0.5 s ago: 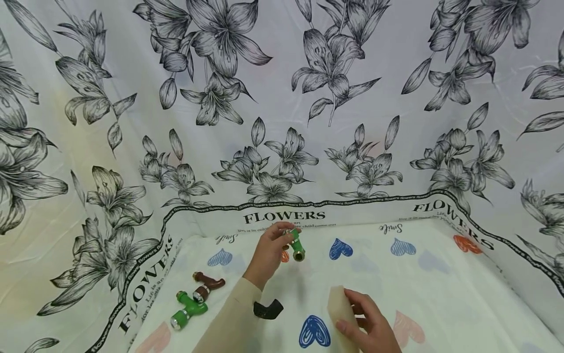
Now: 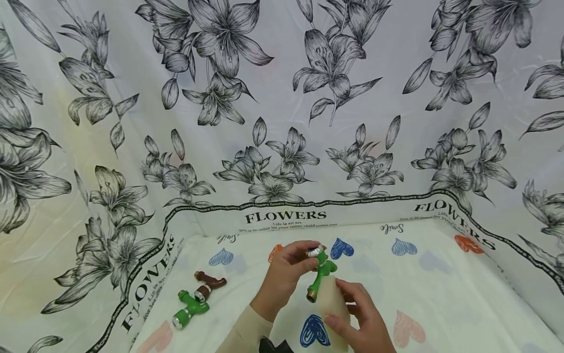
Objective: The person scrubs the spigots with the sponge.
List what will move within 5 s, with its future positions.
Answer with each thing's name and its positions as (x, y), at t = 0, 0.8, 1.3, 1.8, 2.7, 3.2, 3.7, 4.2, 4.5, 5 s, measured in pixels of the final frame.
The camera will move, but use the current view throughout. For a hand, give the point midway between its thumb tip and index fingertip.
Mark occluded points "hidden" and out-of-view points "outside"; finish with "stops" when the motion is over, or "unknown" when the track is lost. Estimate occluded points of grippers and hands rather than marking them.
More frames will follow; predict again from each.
green spigot: (323, 269) (321, 292) (317, 279) (318, 276) (315, 281) (318, 280) (314, 284) (314, 289) (317, 283) (317, 279)
beige sponge: (332, 306) (340, 295) (330, 305) (327, 308) (329, 303) (321, 312) (331, 303) (332, 303) (318, 316) (327, 312)
left hand: (313, 253) (316, 272) (312, 271) (311, 271) (308, 273) (307, 272) (308, 274) (307, 274) (302, 269) (300, 272)
right hand: (323, 295) (331, 285) (319, 298) (316, 302) (318, 296) (310, 306) (319, 297) (321, 296) (308, 311) (318, 309)

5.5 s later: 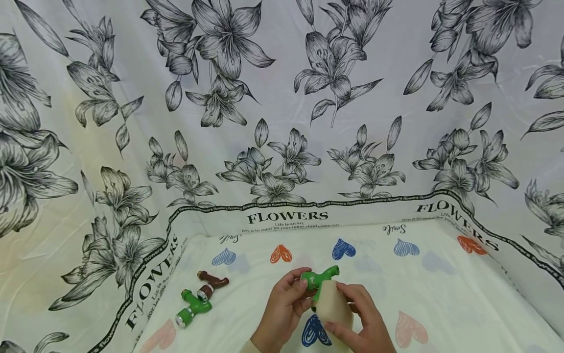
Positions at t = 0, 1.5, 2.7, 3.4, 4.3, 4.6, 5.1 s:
beige sponge: (333, 306) (343, 289) (344, 287) (327, 301) (343, 287) (336, 293) (330, 301)
right hand: (323, 301) (335, 283) (336, 282) (318, 297) (335, 281) (328, 289) (323, 298)

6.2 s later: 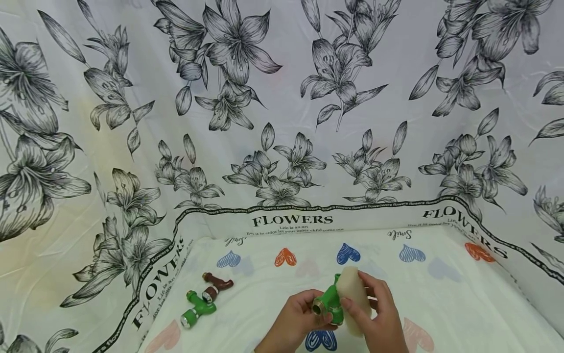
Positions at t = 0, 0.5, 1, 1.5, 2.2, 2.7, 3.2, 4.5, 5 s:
green spigot: (330, 299) (323, 299) (320, 297) (330, 300) (323, 302) (319, 298) (333, 299) (317, 280) (324, 285)
beige sponge: (352, 293) (343, 299) (339, 300) (350, 295) (340, 300) (338, 305) (354, 294) (337, 307) (345, 308)
left hand: (329, 310) (329, 306) (327, 306) (327, 309) (325, 309) (325, 308) (329, 311) (319, 293) (323, 296)
right hand: (344, 284) (334, 291) (331, 294) (341, 286) (332, 294) (329, 297) (345, 284) (329, 298) (337, 291)

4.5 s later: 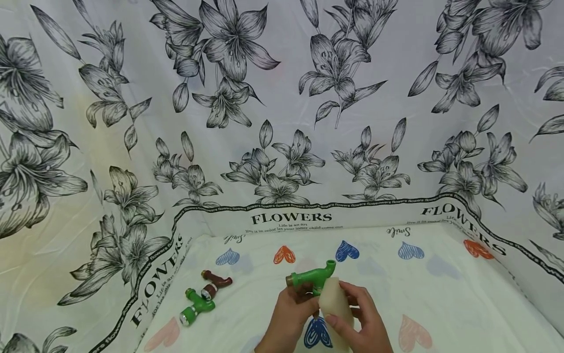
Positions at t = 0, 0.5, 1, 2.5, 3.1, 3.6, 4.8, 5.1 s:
green spigot: (316, 277) (322, 282) (315, 278) (325, 284) (323, 278) (324, 282) (322, 283) (312, 280)
left hand: (317, 291) (321, 294) (318, 290) (321, 295) (321, 291) (320, 293) (312, 280) (312, 282)

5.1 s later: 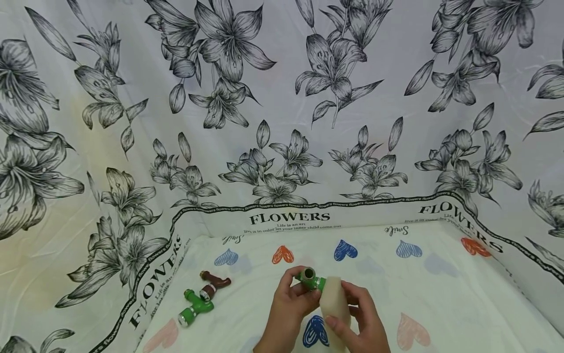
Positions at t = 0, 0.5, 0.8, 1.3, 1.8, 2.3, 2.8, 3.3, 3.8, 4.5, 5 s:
green spigot: (310, 279) (312, 284) (312, 287) (308, 282) (314, 288) (311, 284) (311, 285) (307, 283) (281, 284) (222, 311) (223, 317)
beige sponge: (335, 306) (340, 299) (340, 299) (332, 305) (341, 299) (335, 304) (336, 300) (331, 306) (329, 310) (354, 300) (357, 300)
left hand: (310, 282) (310, 282) (310, 284) (306, 280) (310, 285) (307, 281) (307, 283) (304, 281) (277, 273) (222, 315) (221, 324)
right hand: (327, 297) (333, 288) (335, 286) (325, 297) (335, 285) (329, 293) (330, 288) (325, 293) (320, 300) (347, 293) (350, 292)

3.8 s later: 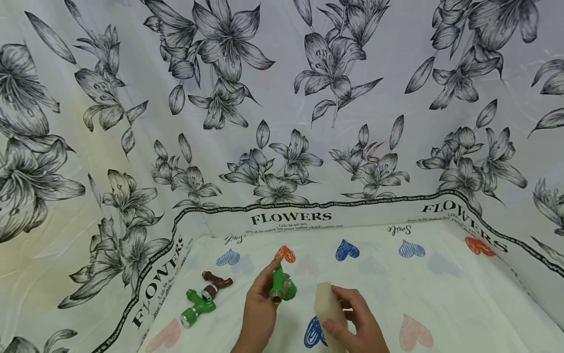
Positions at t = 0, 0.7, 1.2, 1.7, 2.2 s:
green spigot: (281, 284) (223, 311) (224, 317) stops
beige sponge: (329, 311) (355, 300) (358, 300) (359, 298) (344, 304)
left hand: (277, 273) (224, 315) (222, 324) (224, 325) (227, 319)
right hand: (320, 300) (347, 293) (350, 292) (352, 289) (333, 301)

